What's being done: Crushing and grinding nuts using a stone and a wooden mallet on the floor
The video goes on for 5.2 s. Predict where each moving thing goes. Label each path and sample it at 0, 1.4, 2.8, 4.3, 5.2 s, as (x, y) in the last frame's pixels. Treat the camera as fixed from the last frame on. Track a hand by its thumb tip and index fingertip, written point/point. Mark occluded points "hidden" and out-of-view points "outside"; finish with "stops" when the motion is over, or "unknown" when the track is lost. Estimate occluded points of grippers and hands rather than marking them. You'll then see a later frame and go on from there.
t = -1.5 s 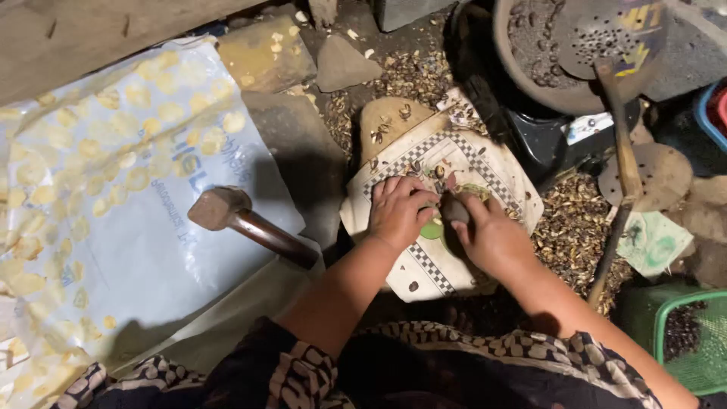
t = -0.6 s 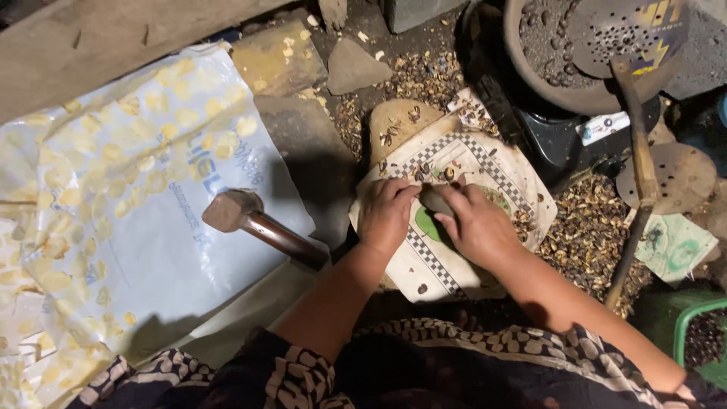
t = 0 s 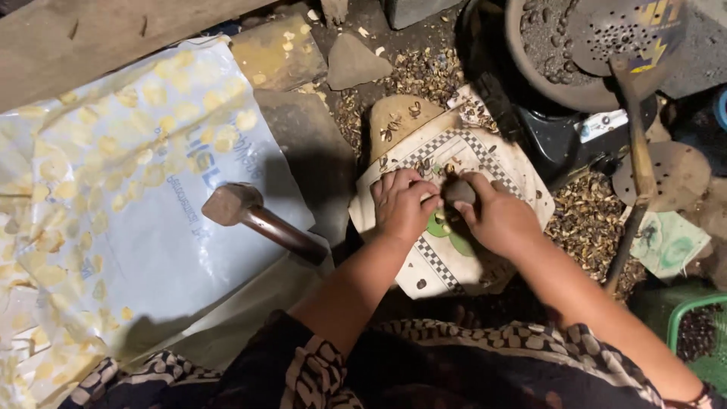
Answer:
rounded grey stone: (459, 193) (444, 176) (438, 181) (471, 183) (438, 183)
left hand: (437, 201)/(434, 194) (411, 192)/(410, 185) (406, 193)/(407, 186) (438, 191)/(443, 158) (438, 224)/(417, 172)
right hand: (461, 211)/(464, 180) (441, 198)/(448, 172) (439, 199)/(445, 171) (466, 202)/(483, 177) (438, 208)/(444, 178)

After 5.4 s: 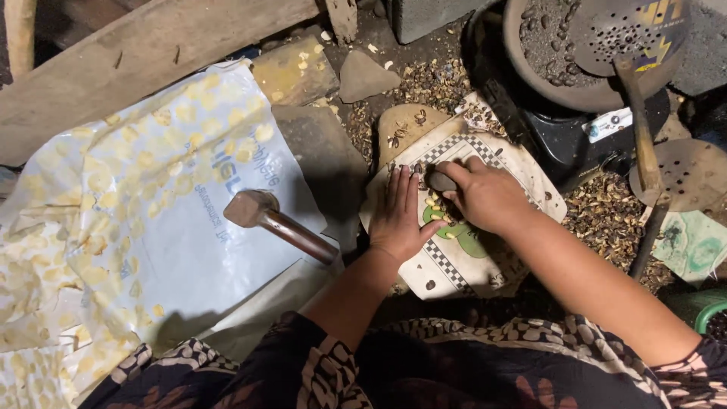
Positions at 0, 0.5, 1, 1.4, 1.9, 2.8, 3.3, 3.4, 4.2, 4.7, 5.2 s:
rounded grey stone: (443, 180) (478, 171) (489, 171) stops
brown block-headed mallet: (276, 222) (276, 222) (276, 222) (276, 222) (276, 222) (276, 222) (276, 222) (276, 222) (276, 222) (272, 209) (326, 92)
handful of pale shelled nut kernels: (435, 208) (435, 208) (435, 208) hidden hidden hidden hidden hidden (356, 138) hidden hidden
left hand: (445, 223)/(416, 176) (439, 214)/(417, 178) (418, 207)/(418, 182) (439, 217)/(444, 214) (437, 223)/(432, 216) (422, 195)/(423, 188) (417, 189)/(415, 197) (430, 200)/(426, 204) (364, 109)/(382, 111) (209, 175)/(215, 173) (259, 167)/(259, 168)
right hand: (448, 199)/(444, 172) (481, 193)/(478, 161) (448, 219)/(451, 210) (473, 221)/(471, 214) (450, 244)/(453, 237) (445, 229)/(447, 222) (437, 206)/(438, 198) (439, 207)/(441, 199) (460, 164)/(436, 151) (272, 230)/(289, 211) (302, 145)/(314, 159)

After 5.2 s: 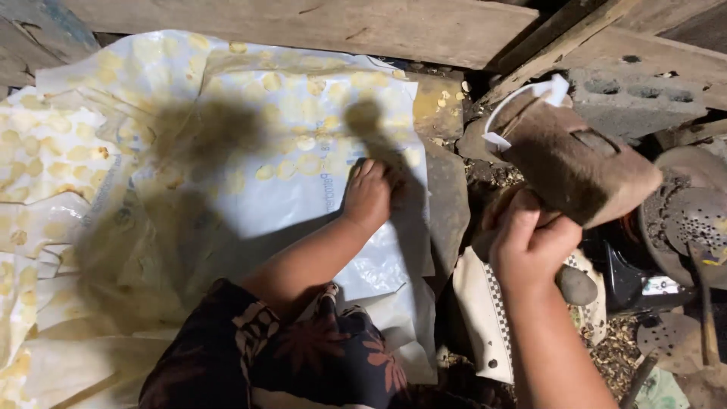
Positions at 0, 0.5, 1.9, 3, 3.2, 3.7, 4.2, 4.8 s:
brown block-headed mallet: (557, 187) (458, 180) (437, 186) (357, 203) (353, 191) (365, 188) (330, 194) (321, 198)
left hand: (385, 186)/(385, 188) (386, 219)/(383, 216) (354, 202)/(349, 194) (299, 200)/(293, 191) (287, 207)/(284, 200) (311, 190)/(306, 188) (275, 199)/(279, 191) (258, 214)/(260, 204)
right hand: (485, 209)/(484, 224) (439, 186)/(460, 188) (428, 193)/(432, 214) (350, 220)/(372, 215) (335, 201)/(359, 196) (352, 193)/(371, 200) (322, 206)/(342, 198) (313, 213)/(337, 202)

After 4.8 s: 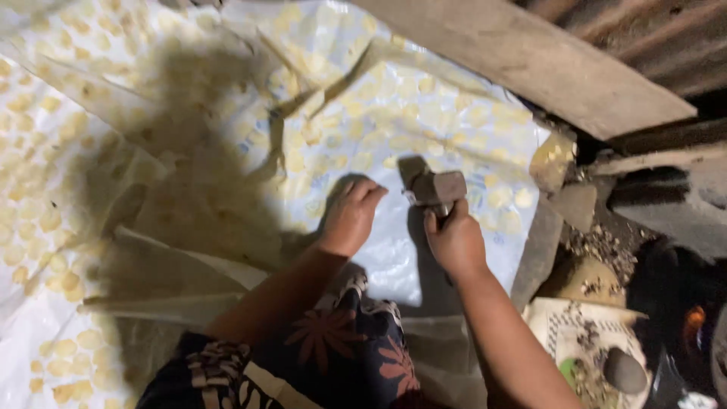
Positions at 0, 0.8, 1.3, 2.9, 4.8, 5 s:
brown block-headed mallet: (441, 204) (421, 185) (482, 167) (491, 326) (632, 324) (632, 324)
left hand: (378, 199)/(386, 190) (359, 210)/(356, 196) (379, 187)/(370, 177) (301, 262)/(330, 263) unknown
right hand: (428, 216)/(451, 214) (412, 195)/(434, 196) (461, 182)/(457, 230) (468, 326)/(486, 317) outside outside

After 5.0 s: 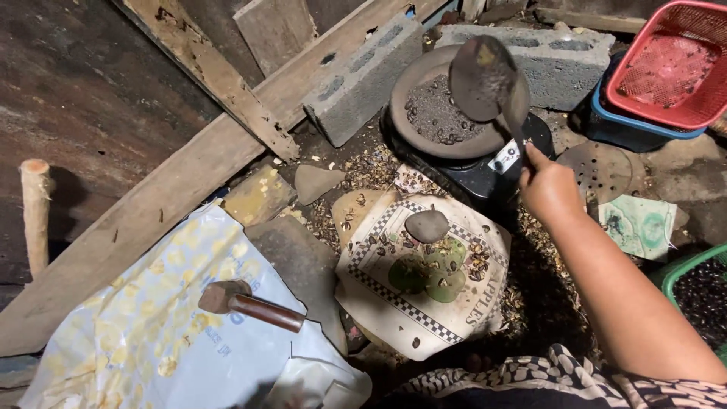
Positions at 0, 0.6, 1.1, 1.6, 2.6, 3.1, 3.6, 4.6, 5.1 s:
perforated skimmer with yellow print: (502, 107) (475, 117) (494, 111) (490, 106) (462, 134) (463, 134) (473, 131) (486, 97) (444, 142)
right hand: (523, 174)/(522, 151) (520, 174)/(510, 167) (528, 176)/(524, 160) (519, 166)/(526, 152) (515, 180)/(514, 170) (516, 183)/(502, 167) (516, 187)/(506, 184) (536, 171)/(534, 145) (484, 177)/(487, 192)

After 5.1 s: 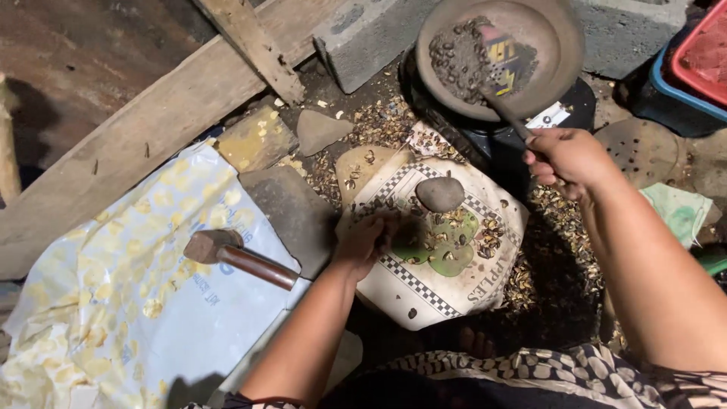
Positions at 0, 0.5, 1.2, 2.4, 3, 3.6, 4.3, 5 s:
rounded grey stone: (440, 193) (440, 193) (438, 193) (439, 228) (435, 227) (422, 217) (409, 220) (396, 224)
perforated skimmer with yellow print: (491, 93) (519, 82) (513, 86) stops
left hand: (382, 217)/(392, 216) (354, 216)/(361, 214) (420, 247)/(428, 238) (416, 245)/(408, 230) (410, 236)/(403, 224) (387, 242)/(383, 234) (380, 244)/(380, 235) (374, 236)/(370, 230)
right hand: (529, 141)/(530, 160) (555, 137)/(560, 128) (459, 216)/(457, 191) (430, 251)/(437, 225) (426, 248)/(436, 222) (415, 232)/(423, 204) (403, 241)/(402, 211) (390, 245)/(390, 216)

